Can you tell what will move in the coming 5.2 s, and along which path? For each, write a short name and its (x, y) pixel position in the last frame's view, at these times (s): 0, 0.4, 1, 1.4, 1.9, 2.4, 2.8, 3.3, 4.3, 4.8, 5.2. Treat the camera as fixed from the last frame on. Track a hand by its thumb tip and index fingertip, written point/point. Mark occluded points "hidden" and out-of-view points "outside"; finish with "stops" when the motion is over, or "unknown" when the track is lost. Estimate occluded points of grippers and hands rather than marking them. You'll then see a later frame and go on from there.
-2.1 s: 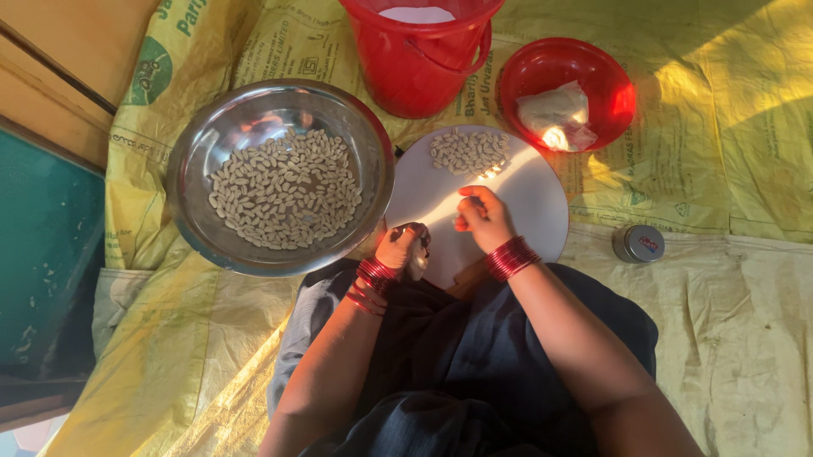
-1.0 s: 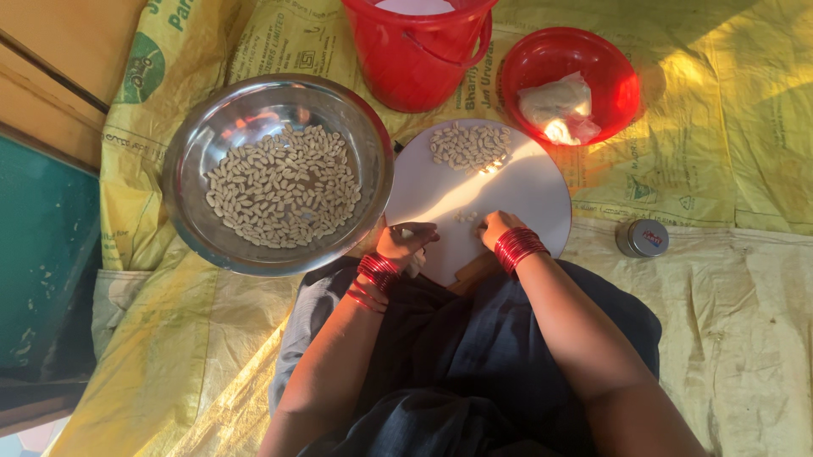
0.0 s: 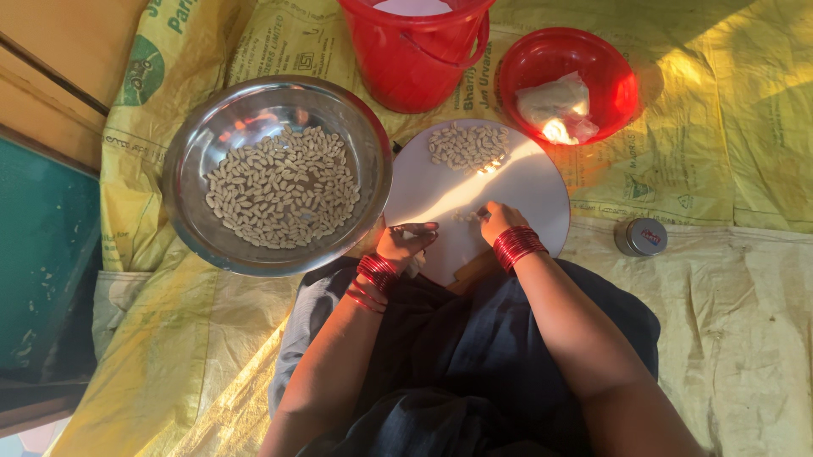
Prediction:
left hand: (432, 238)/(433, 231) (436, 238)/(427, 235) (402, 206)/(424, 243) (396, 208)/(436, 223) (408, 210)/(439, 244) (436, 243)/(443, 252) (426, 218)/(430, 233) (432, 232)/(429, 220) (424, 226)/(429, 227) (429, 231)/(431, 231) (433, 238)/(437, 241)
right hand: (482, 219)/(482, 215) (455, 226)/(445, 221) (441, 224)/(438, 220) (423, 244)/(422, 234) (428, 241)/(426, 235) (476, 197)/(478, 193) (442, 226)/(438, 222) (441, 222)/(439, 218) (435, 225)/(437, 223) (433, 231)/(429, 208) (442, 227)/(443, 213)

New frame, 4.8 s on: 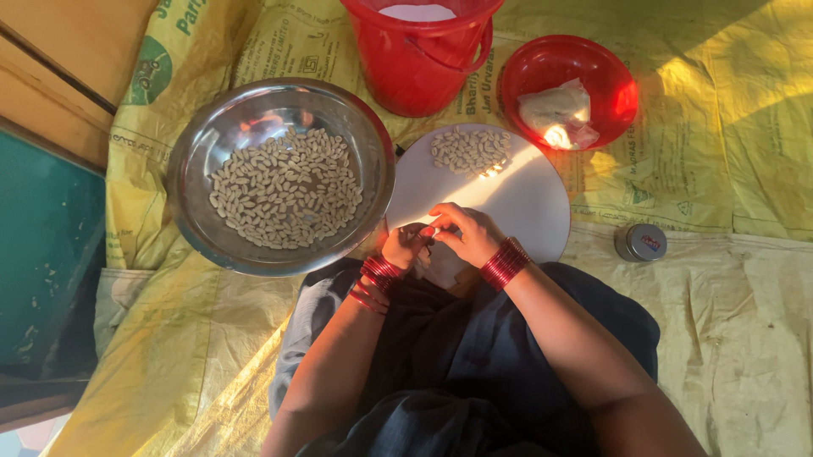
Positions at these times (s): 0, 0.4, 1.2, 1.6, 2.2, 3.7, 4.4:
right hand: (436, 234)/(432, 211) (445, 229)/(446, 216) (503, 192)/(506, 184) (487, 197)/(489, 198) (486, 205)/(484, 197) (442, 238)/(439, 223) (481, 201)/(477, 195)

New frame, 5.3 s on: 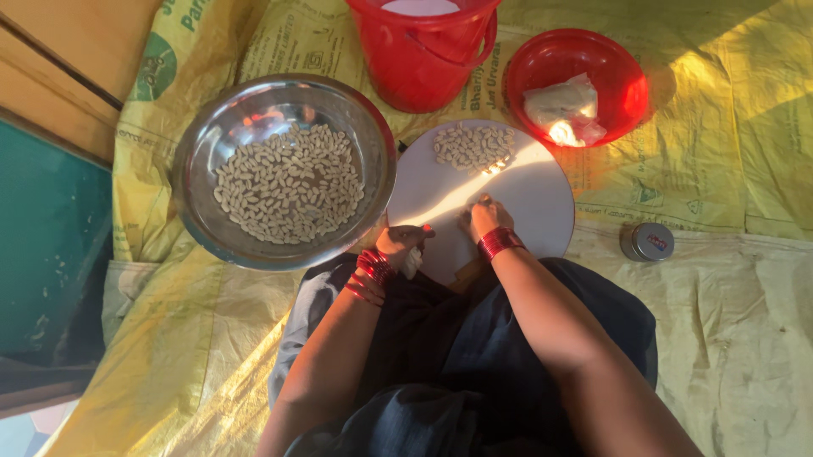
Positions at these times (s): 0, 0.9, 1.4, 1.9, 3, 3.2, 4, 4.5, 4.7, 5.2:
left hand: (430, 232)/(427, 243) (423, 229)/(422, 222) (428, 226)/(430, 225) (423, 228)/(425, 224) (418, 219)/(427, 222) (424, 225)/(429, 229) (424, 228)/(429, 233) (407, 222)/(415, 228) (408, 219)/(418, 229) (396, 202)/(421, 226)
right hand: (458, 218)/(467, 215) (434, 230)/(427, 219) (437, 227)/(432, 218) (431, 233)/(426, 222) (430, 229)/(433, 221) (429, 230)/(430, 220) (431, 223)/(432, 220) (499, 210)/(493, 206) (497, 211)/(488, 208) (471, 208)/(469, 202)

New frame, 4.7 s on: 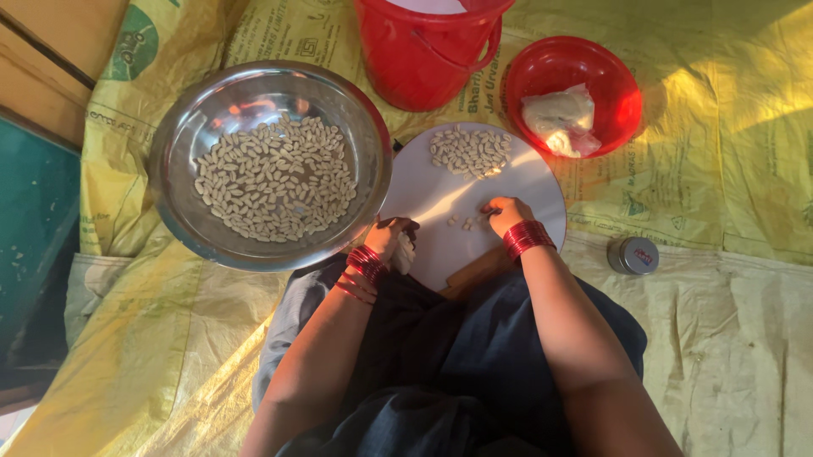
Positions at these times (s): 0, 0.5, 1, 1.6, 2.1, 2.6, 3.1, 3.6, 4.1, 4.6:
lump of pale dough: (404, 253) (404, 257) (406, 258) (411, 273) (408, 256) (412, 252) (416, 257) (416, 258) (413, 258) (406, 254)
left hand: (406, 217)/(415, 228) (396, 200)/(419, 225) (389, 203)/(418, 201) (405, 206)/(432, 220) (419, 217)/(426, 223) (427, 227)/(429, 224) (429, 230)/(432, 232) (427, 231)/(432, 235) (423, 233)/(434, 230) (428, 230)/(413, 229)
right hand: (494, 214)/(485, 210) (471, 210)/(469, 204) (412, 254)/(415, 241) (460, 202)/(459, 197) (464, 202)/(461, 198) (432, 226)/(428, 218) (439, 230)/(431, 222) (467, 201)/(461, 200) (477, 196)/(468, 188) (496, 181)/(501, 176)

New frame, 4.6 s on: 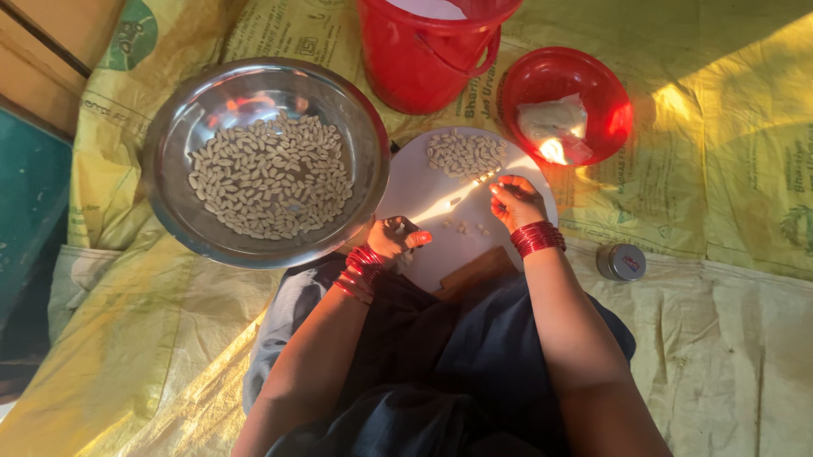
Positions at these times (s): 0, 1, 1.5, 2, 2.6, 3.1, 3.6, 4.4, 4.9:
left hand: (427, 233)/(411, 231) (423, 236)/(429, 229) (424, 225)/(423, 229) (423, 228)/(423, 233) (410, 216)/(413, 238) (418, 232)/(425, 234) (423, 228)/(424, 231) (397, 220)/(401, 225) (407, 226)/(416, 222)
right hand: (496, 187)/(500, 183) (486, 205)/(483, 199) (431, 237)/(428, 220) (434, 223)/(433, 221) (483, 208)/(491, 204) (479, 212)/(477, 209) (439, 230)/(436, 219) (473, 195)/(472, 197) (484, 212)/(485, 207)

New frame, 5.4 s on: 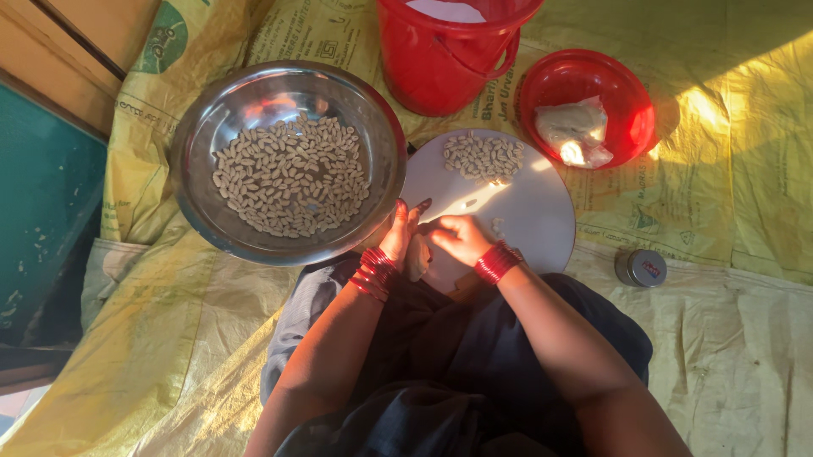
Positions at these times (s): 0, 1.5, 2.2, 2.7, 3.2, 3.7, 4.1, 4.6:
left hand: (397, 200)/(429, 201) (434, 229)/(435, 214) (428, 231)/(432, 234) (432, 225)/(429, 231) (431, 228)/(437, 218) (421, 212)/(427, 234) (401, 202)/(436, 230) (421, 211)/(436, 237)
right hand: (433, 235)/(429, 230) (443, 227)/(436, 217) (471, 204)/(463, 197) (486, 198)/(480, 193) (504, 190)/(506, 186) (493, 216)/(492, 211) (444, 221)/(444, 215) (454, 223)/(445, 214)

